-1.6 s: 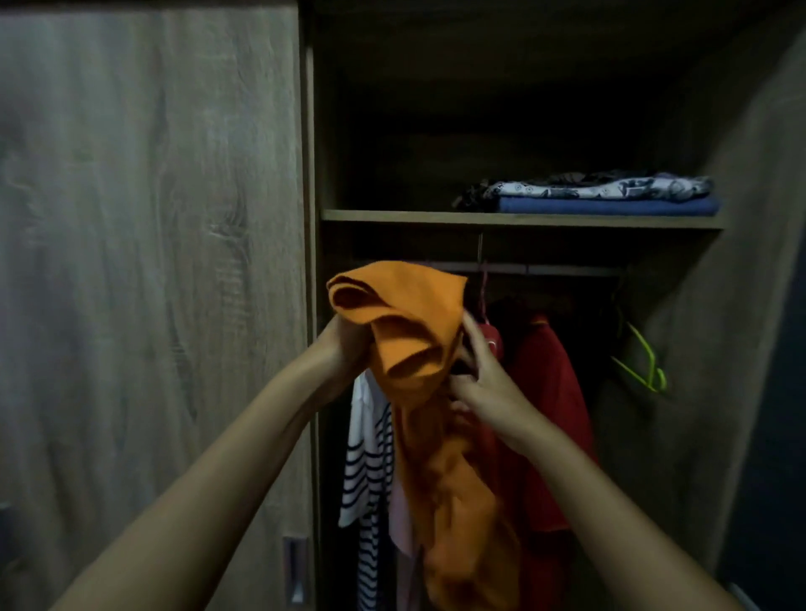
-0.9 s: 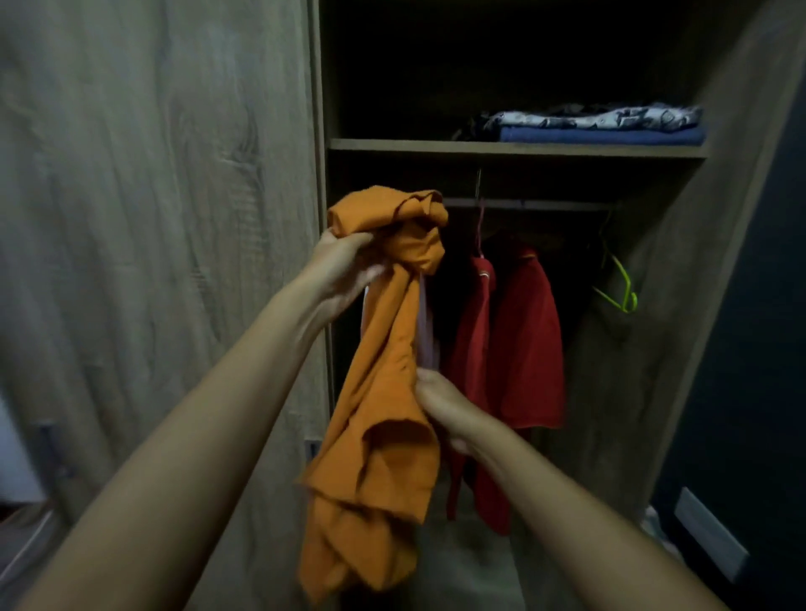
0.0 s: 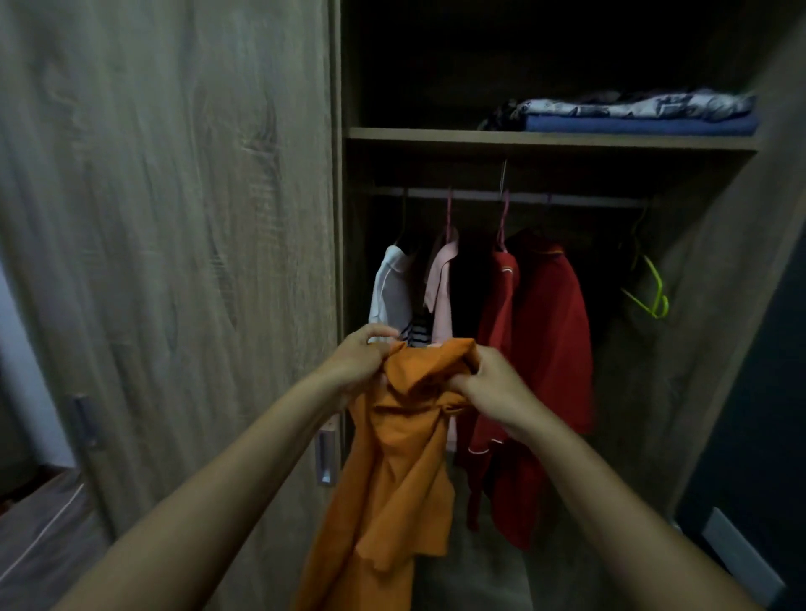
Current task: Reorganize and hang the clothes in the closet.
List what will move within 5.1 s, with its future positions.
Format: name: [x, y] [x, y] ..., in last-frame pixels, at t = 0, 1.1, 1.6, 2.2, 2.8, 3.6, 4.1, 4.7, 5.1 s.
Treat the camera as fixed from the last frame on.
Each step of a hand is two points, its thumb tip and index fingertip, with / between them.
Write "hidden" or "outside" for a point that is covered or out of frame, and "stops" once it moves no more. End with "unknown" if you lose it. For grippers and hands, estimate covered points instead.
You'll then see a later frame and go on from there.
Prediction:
orange long-sleeved shirt: [393, 466] [509, 390] [529, 382] [524, 333] [510, 325] [487, 384] [470, 416] [471, 425] [471, 437]
lime green plastic hanger: [650, 283] [650, 283] [650, 283] [658, 227] [598, 259] [545, 293] [571, 270] [500, 358] [521, 363]
left hand: [393, 338]/[402, 335] [466, 254]/[468, 271] [517, 250]/[517, 266] [544, 244]/[543, 249] [512, 254]/[516, 262] [494, 274]/[497, 284] [494, 319]/[502, 318] [443, 319]/[451, 325] [419, 319]/[427, 327]
right hand: [441, 382]/[427, 360] [581, 310]/[566, 303] [598, 300]/[585, 300] [621, 257]/[650, 238] [600, 236]/[595, 239] [595, 243]/[586, 257] [627, 261]/[605, 273] [556, 349]/[539, 361] [561, 338]/[550, 352]

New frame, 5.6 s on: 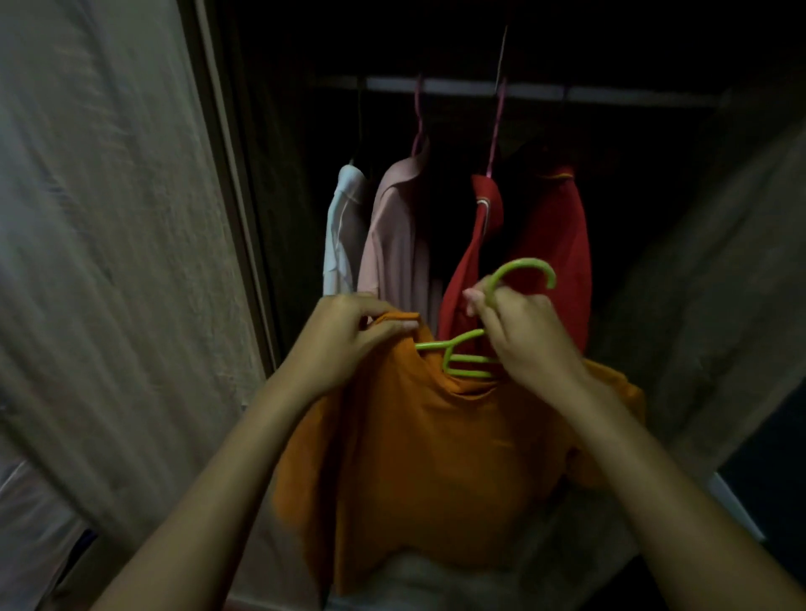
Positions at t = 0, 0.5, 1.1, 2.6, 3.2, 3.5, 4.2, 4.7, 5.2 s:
orange long-sleeved shirt: [435, 460] [470, 468] [442, 465] [614, 338] [581, 335] [576, 368] [624, 343] stops
lime green plastic hanger: [472, 355] [491, 323] [470, 321] [672, 155] [636, 154] [638, 183] stops
wooden sliding closet door: [120, 265] [120, 265] [120, 265] [120, 265] [120, 265] [120, 265] [120, 265] outside outside
left hand: [411, 319]/[416, 322] [410, 346]/[403, 364] [392, 338]/[403, 342] [586, 228]/[582, 177] [534, 256]/[548, 186] [529, 295]/[558, 199] [395, 285]/[418, 226] [214, 262]/[202, 203] [245, 263]/[248, 207]
right hand: [478, 284]/[475, 301] [485, 301]/[504, 278] [577, 343]/[563, 341] [660, 226]/[638, 225] [626, 206]/[614, 204] [626, 289]/[669, 217] [532, 279]/[594, 230] [297, 292]/[348, 240] [238, 320]/[279, 281]

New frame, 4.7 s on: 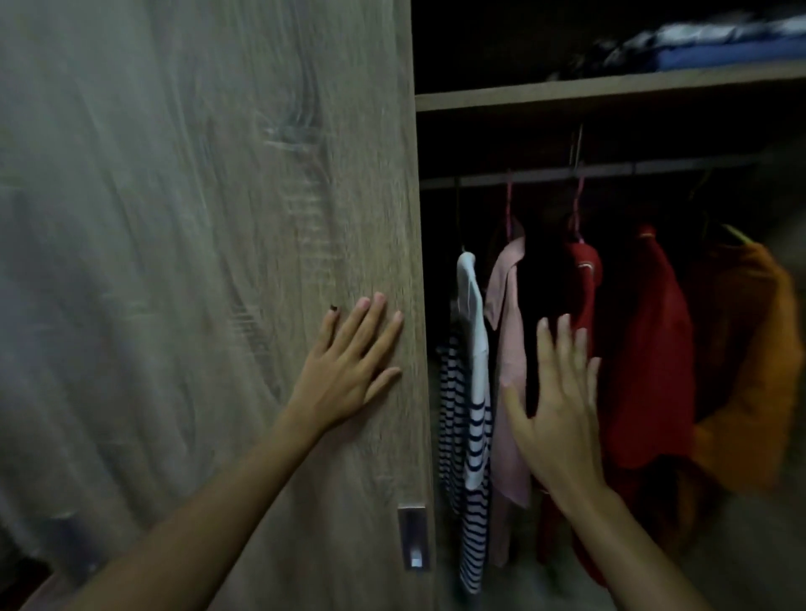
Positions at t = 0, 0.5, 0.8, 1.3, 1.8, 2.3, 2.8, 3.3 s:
wooden sliding closet door: [220, 296] [271, 299] [310, 302] [439, 308] [607, 298] [739, 283] [792, 285] [772, 311]
left hand: [396, 362]/[393, 308] [432, 358]/[441, 305] [407, 293]/[406, 240] [525, 288]/[526, 235] [695, 277]/[709, 220] outside outside outside/[792, 252]
right hand: [508, 377]/[548, 321] [444, 416]/[478, 370] [449, 382]/[485, 337] [547, 372]/[584, 327] [698, 364]/[744, 316] outside outside outside

